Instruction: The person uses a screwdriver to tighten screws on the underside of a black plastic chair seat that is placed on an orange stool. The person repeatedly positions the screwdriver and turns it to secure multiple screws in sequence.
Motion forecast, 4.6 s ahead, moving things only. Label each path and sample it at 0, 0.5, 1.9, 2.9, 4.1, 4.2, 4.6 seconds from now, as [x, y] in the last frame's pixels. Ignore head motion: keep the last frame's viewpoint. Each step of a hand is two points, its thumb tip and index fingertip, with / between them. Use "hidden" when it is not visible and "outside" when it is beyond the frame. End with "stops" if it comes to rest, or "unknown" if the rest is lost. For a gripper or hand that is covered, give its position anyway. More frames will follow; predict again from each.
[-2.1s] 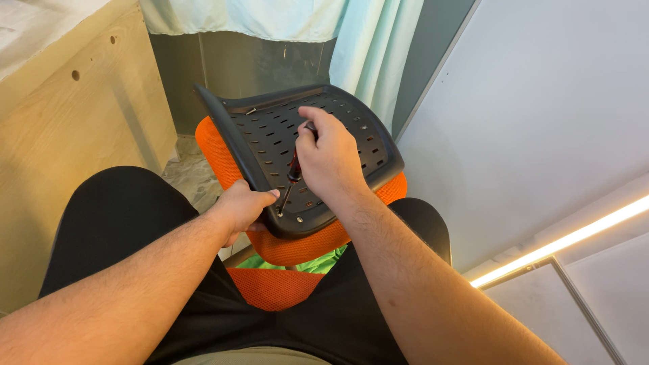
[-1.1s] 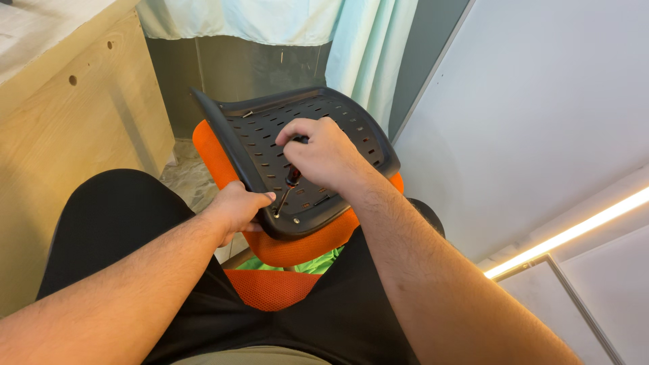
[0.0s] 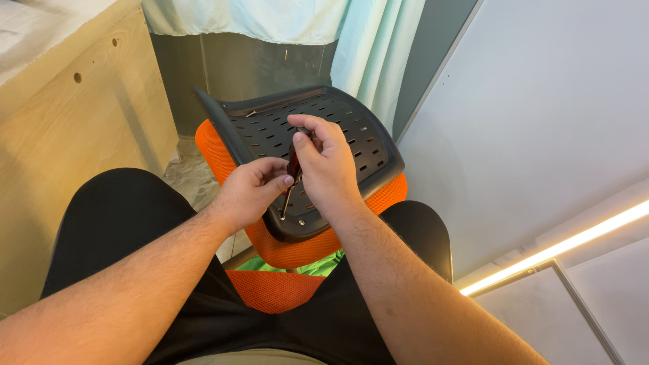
left hand: [288, 178]/[293, 168] [291, 180]/[295, 177] [289, 181]/[291, 174] [270, 184]/[259, 184] [290, 183]/[294, 175] [289, 180]/[300, 175] [291, 185]/[292, 177]
right hand: [298, 137]/[291, 121] [290, 136]/[290, 116] [309, 128]/[298, 120] [285, 139]/[279, 122] [304, 130]/[297, 115] stops

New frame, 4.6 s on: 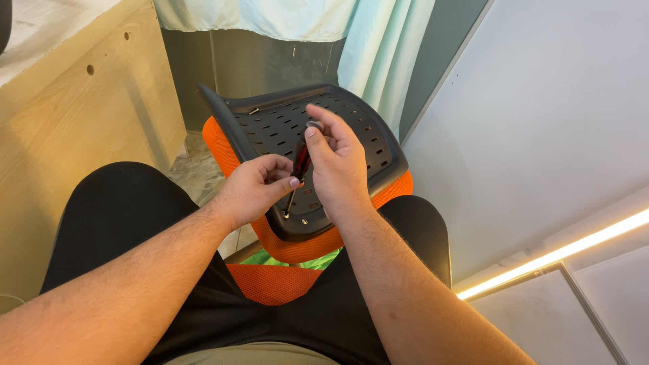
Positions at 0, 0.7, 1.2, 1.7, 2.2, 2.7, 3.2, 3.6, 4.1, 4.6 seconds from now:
right hand: [311, 128]/[306, 110] [314, 120]/[306, 112] [319, 125]/[308, 119] [331, 120]/[309, 125] [328, 127]/[308, 130] [329, 125]/[307, 130] [332, 127]/[311, 131] [325, 125]/[310, 129] [325, 130]/[309, 130] [325, 132]/[307, 131]

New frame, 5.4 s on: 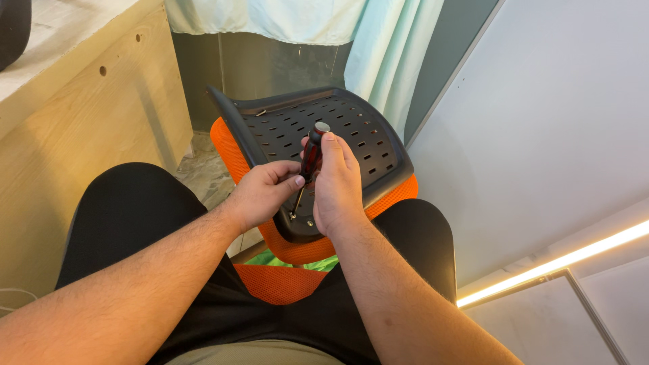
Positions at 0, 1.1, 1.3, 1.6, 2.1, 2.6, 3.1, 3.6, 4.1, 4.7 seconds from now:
right hand: [333, 134]/[312, 136] [318, 135]/[311, 129] [325, 136]/[311, 123] [324, 135]/[312, 122] [319, 132]/[319, 129] [316, 134]/[323, 134] [316, 137]/[318, 128] [316, 136]/[315, 121] [317, 132]/[316, 114] [327, 132]/[321, 116]

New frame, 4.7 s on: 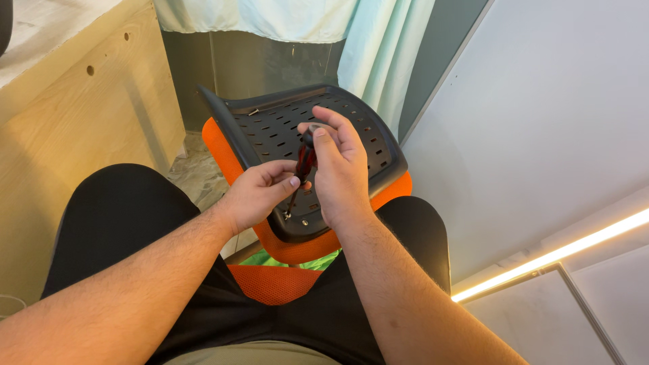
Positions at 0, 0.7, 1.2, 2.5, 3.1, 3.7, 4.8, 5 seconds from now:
right hand: [321, 129]/[315, 112] [308, 127]/[305, 113] [310, 129]/[309, 115] [310, 130]/[307, 110] [307, 135]/[309, 109] [310, 136]/[302, 114] [317, 128]/[307, 112] [320, 128]/[310, 113]

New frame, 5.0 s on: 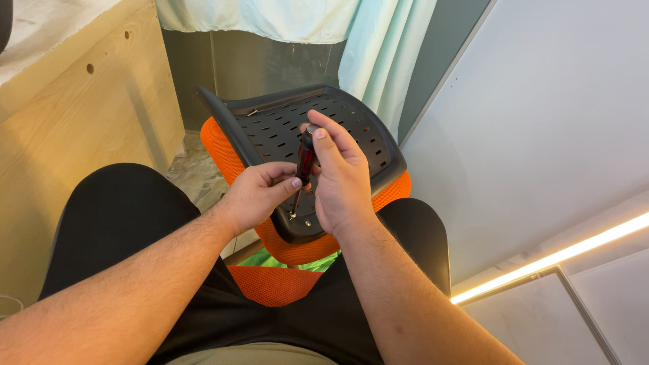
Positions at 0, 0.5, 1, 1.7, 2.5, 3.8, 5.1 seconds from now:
red and black screwdriver: [305, 163] [305, 165] [306, 164] [306, 165] [304, 174] [327, 185] [336, 185]
left hand: [299, 181]/[308, 173] [300, 186]/[303, 176] [299, 183]/[304, 172] [301, 183]/[310, 175] [285, 217]/[283, 220] [280, 204]/[284, 204] [267, 183]/[253, 157]
right hand: [323, 131]/[313, 115] [320, 135]/[312, 125] [326, 131]/[309, 129] [328, 138]/[312, 134] [304, 139]/[307, 118] [334, 171]/[342, 150] [330, 186]/[350, 159]

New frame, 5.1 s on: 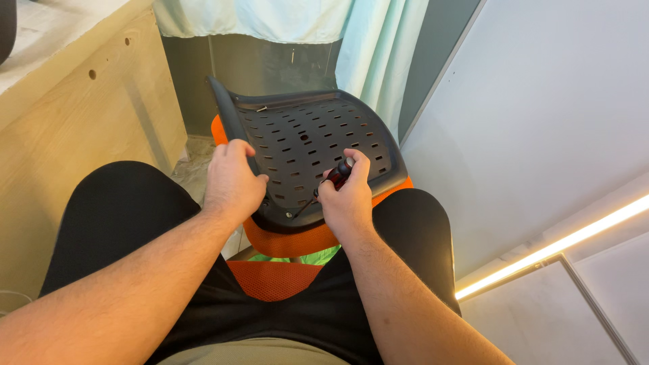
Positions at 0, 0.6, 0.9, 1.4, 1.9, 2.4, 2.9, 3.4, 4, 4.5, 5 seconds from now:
red and black screwdriver: [333, 179] [324, 182] [325, 183] [319, 189] [316, 181] [311, 184] [307, 181] stops
left hand: [264, 179]/[249, 153] [261, 178]/[244, 180] [261, 180]/[244, 182] [263, 184]/[249, 190] [267, 187]/[256, 191] [299, 195]/[307, 169] [311, 201]/[302, 188] [306, 203]/[302, 182] [304, 199]/[300, 191] [301, 198]/[304, 186] [302, 194]/[304, 185]
right hand: [326, 180]/[345, 153] [325, 179]/[343, 157] [326, 180]/[344, 160] [324, 168]/[337, 154] [319, 170]/[321, 141] [322, 159]/[317, 146] [309, 160]/[306, 143] [320, 158]/[320, 141] [312, 159]/[304, 148] stops

